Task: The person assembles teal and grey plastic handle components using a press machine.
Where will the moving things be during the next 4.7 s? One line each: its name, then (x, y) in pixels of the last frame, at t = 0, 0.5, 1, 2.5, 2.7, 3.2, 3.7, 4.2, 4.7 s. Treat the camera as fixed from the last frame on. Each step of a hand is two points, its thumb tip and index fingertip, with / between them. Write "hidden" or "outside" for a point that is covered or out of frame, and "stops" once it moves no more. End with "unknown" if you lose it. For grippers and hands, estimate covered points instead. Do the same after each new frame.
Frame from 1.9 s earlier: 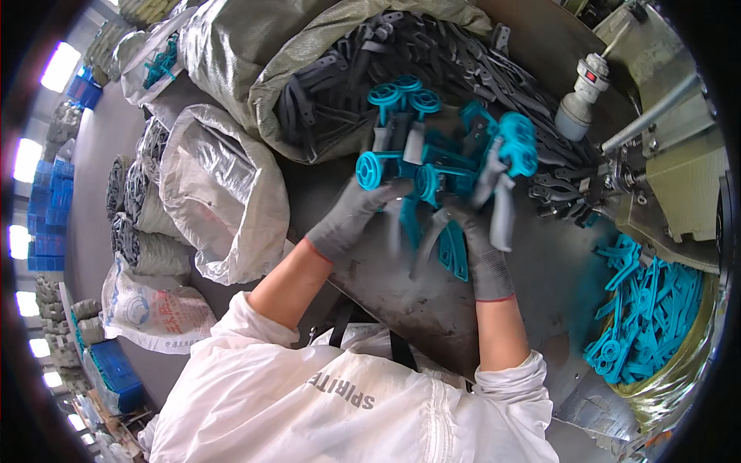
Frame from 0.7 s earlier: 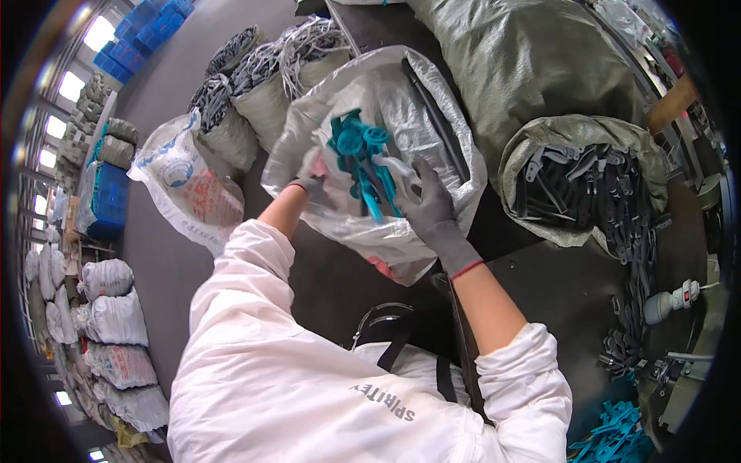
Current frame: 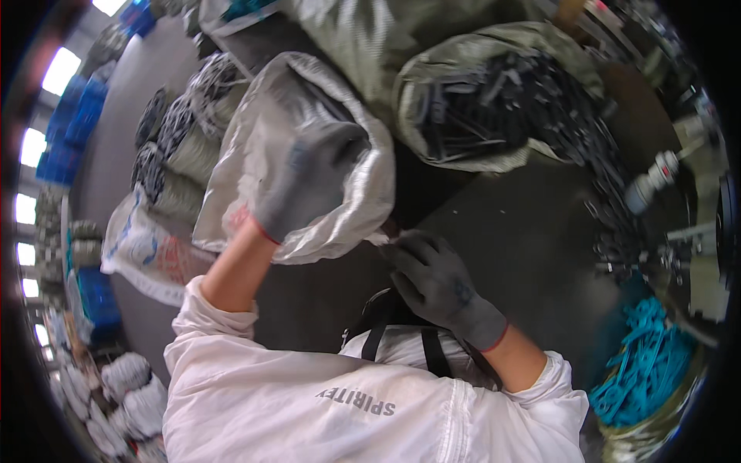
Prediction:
teal handle frame: hidden hidden (661, 323) (632, 275) (627, 276) (623, 278) (581, 286) stops
grey lever: hidden (459, 126) (566, 223) (594, 262) (587, 275) (569, 276) (548, 277) stops
teal handle frame: hidden hidden hidden hidden hidden hidden (643, 316) (641, 292) (635, 285)
grey lever: hidden hidden hidden (579, 223) (575, 226) (629, 275) (628, 268) (623, 269) (613, 272)
left hand: (363, 155)/(359, 144) (470, 138)/(464, 123) (582, 252)/(593, 240) (562, 201)/(574, 186) (558, 221)/(561, 206) (602, 280)/(607, 268) (614, 262)/(600, 264) (616, 263)/(601, 265) (605, 265)/(594, 262)
right hand: (401, 271)/(392, 246) (585, 342)/(598, 330) (631, 322)/(644, 321) (609, 286)/(613, 267) (605, 292)/(608, 273) (595, 292)/(604, 272) (625, 306)/(635, 292) (614, 293)/(622, 274) (610, 284)/(620, 262)

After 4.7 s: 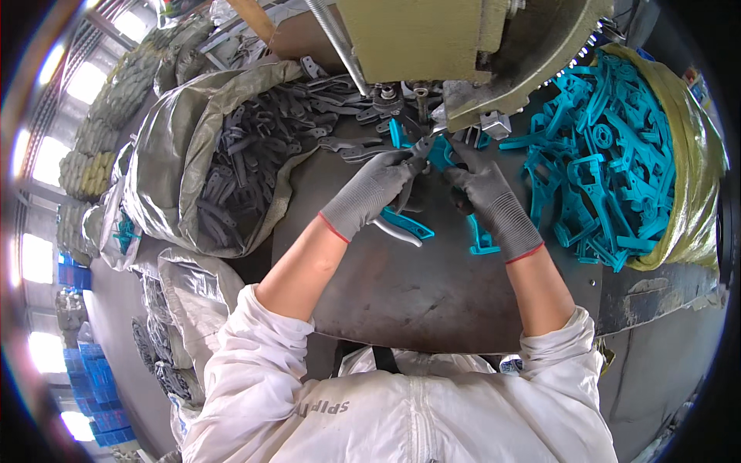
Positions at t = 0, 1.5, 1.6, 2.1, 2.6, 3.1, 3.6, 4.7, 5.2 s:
teal handle frame: (438, 150) (435, 162) (433, 163) (370, 219) stops
grey lever: (415, 168) (418, 188) (411, 184) (345, 239) stops
teal handle frame: hidden hidden hidden (467, 190) (435, 151) (425, 156) (422, 158) (356, 214) (356, 214)
grey lever: hidden (374, 192) (378, 179) (374, 176) (398, 160) (394, 179) (404, 184) hidden hidden
teal handle frame: hidden hidden hidden hidden hidden hidden hidden (467, 151) (431, 152)
grey lever: hidden hidden hidden hidden hidden (353, 141) (368, 169) (406, 168) (408, 169)
left hand: (418, 167)/(418, 173) (373, 201)/(370, 200) (382, 189)/(383, 191) (388, 170)/(397, 180) (416, 156)/(423, 171) (338, 147)/(343, 132) (375, 171)/(377, 176) (409, 157)/(416, 165) (418, 160)/(417, 166)
right hand: (446, 172)/(444, 140) (455, 190)/(454, 168) (451, 189)/(450, 167) (508, 180)/(503, 171) (452, 169)/(453, 146) (445, 178)/(445, 155) (450, 183)/(449, 160) (488, 178)/(489, 150) (452, 178)/(455, 147)

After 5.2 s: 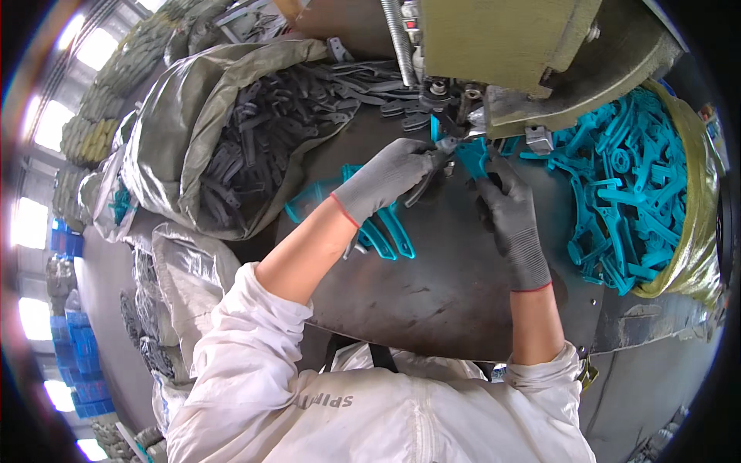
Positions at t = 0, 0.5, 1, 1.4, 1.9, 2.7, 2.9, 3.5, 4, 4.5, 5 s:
teal handle frame: (471, 156) (456, 158) (461, 163) (453, 151) (372, 184) stops
grey lever: (431, 168) (429, 179) (437, 191) hidden hidden hidden hidden (318, 199) stops
teal handle frame: hidden hidden hidden hidden (532, 176) (464, 154) (458, 157) (462, 162) (448, 154) (372, 220) (372, 220)
grey lever: hidden hidden (358, 112) (469, 170) (428, 152) (441, 157) (434, 172) (439, 187) hidden hidden hidden
teal handle frame: hidden hidden hidden hidden hidden hidden hidden hidden hidden (576, 178) (464, 152)
grey lever: hidden hidden hidden hidden hidden hidden hidden (251, 102) (474, 176) (427, 160) (427, 163)
left hand: (445, 160)/(441, 166) (324, 121)/(327, 110) (354, 128)/(344, 111) (458, 195)/(454, 186) (430, 157)/(429, 172) (439, 164)/(438, 177) (416, 173)/(417, 168) (248, 107)/(249, 90) (455, 181)/(453, 189) (432, 159)/(438, 169) (435, 167)/(436, 170)
right hand: (476, 183)/(480, 152) (468, 187)/(472, 158) (474, 195)/(475, 168) (468, 187)/(465, 165) (534, 171)/(535, 149) (478, 185)/(479, 151) (476, 188)/(478, 158) (474, 193)/(476, 160) (471, 205)/(475, 168) (579, 218)/(591, 190) (472, 179)/(470, 155)

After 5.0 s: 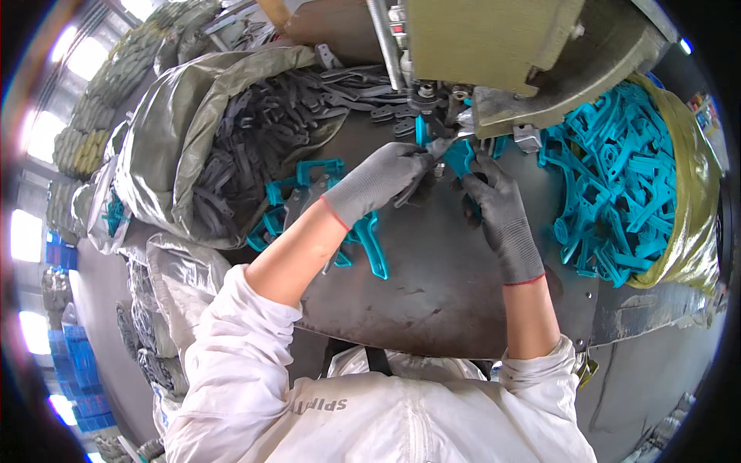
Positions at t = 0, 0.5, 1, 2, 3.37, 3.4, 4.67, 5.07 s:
teal handle frame: (459, 154) (453, 161) (452, 161) (461, 156) (455, 155) (452, 156) (384, 224) (384, 224)
grey lever: (423, 166) (415, 184) (426, 186) (456, 175) (448, 159) (447, 157) hidden (352, 232)
grey lever: hidden hidden (247, 146) (443, 196) (463, 175) (472, 175) (423, 177) (425, 182)
left hand: (430, 170)/(432, 173) (251, 147)/(231, 124) (248, 157)/(233, 137) (445, 207)/(438, 214) (465, 181)/(463, 195) (470, 180)/(470, 193) (410, 179)/(407, 169) (251, 172)/(245, 164)
right hand: (467, 180)/(464, 157) (464, 184)/(464, 159) (464, 188)/(471, 163) (471, 186)/(475, 160) (466, 198)/(462, 183) (466, 201)/(460, 185) (459, 188)/(461, 158) (467, 187)/(471, 155)

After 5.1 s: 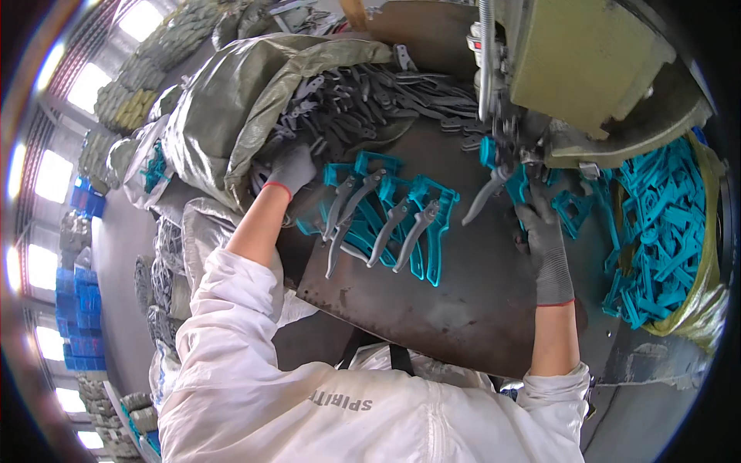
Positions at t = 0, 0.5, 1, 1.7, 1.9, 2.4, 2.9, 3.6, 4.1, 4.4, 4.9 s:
teal handle frame: (514, 179) (526, 190) (445, 232) stops
grey lever: (484, 197) (504, 206) hidden hidden hidden (418, 226) stops
teal handle frame: hidden hidden (609, 190) (522, 176) (515, 177) (517, 179) (513, 187) (477, 208) (448, 224) (433, 232) (433, 232)
grey lever: hidden (468, 163) (488, 193) (503, 185) (495, 186) (497, 191) (502, 206) (469, 215) (439, 223) (422, 227) (422, 227)
teal handle frame: (572, 211) (572, 211) (572, 211) (572, 211) (572, 211) (572, 211) (572, 211) (555, 185) (522, 177) (514, 180) (521, 177)
grey lever: hidden hidden hidden hidden hidden hidden (468, 160) (500, 177) (500, 181) (491, 195) (494, 191)
left hand: (311, 154)/(305, 145) (453, 179)/(441, 168) (473, 201)/(474, 197) (507, 174)/(501, 192) (489, 179)/(482, 193) (348, 122)/(355, 108) (454, 176)/(458, 157) (496, 176)/(491, 191) (503, 176)/(500, 191) (447, 150)/(445, 144) (357, 129)/(364, 119)
right hand: (520, 208)/(528, 179) (519, 217)/(520, 197) (608, 214)/(618, 193) (526, 202)/(533, 176) (519, 202)/(522, 174) (521, 203)/(524, 181) (518, 213)/(517, 193) (571, 211)/(577, 187) (526, 200)/(531, 173) (520, 205)/(521, 182) (524, 202)/(528, 178)

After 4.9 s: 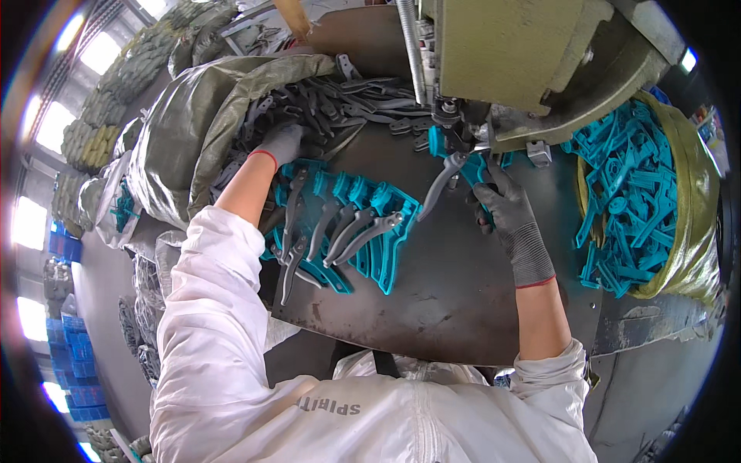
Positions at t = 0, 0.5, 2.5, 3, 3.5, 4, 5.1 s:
teal handle frame: (470, 166) (463, 176) (405, 213) stops
grey lever: (440, 185) (440, 202) (393, 227) (393, 227) (393, 227) (393, 227) hidden
teal handle frame: hidden hidden (491, 175) (474, 171) (464, 173) (460, 179) (411, 224)
grey lever: hidden (353, 138) (424, 162) (438, 177) (435, 194) (440, 201) hidden
grey lever: hidden hidden hidden hidden hidden (301, 106) (430, 177)
left hand: (304, 145)/(310, 134) (357, 162)/(345, 151) (422, 167)/(421, 171) (454, 171)/(446, 181) (319, 124)/(318, 116) (308, 116)/(300, 90) (434, 176)/(428, 188)
right hand: (477, 189)/(480, 164) (471, 203)/(467, 183) (496, 191)/(514, 163) (480, 196)/(488, 169) (472, 199)/(480, 173) (470, 204)/(476, 179) (493, 215)/(519, 182)

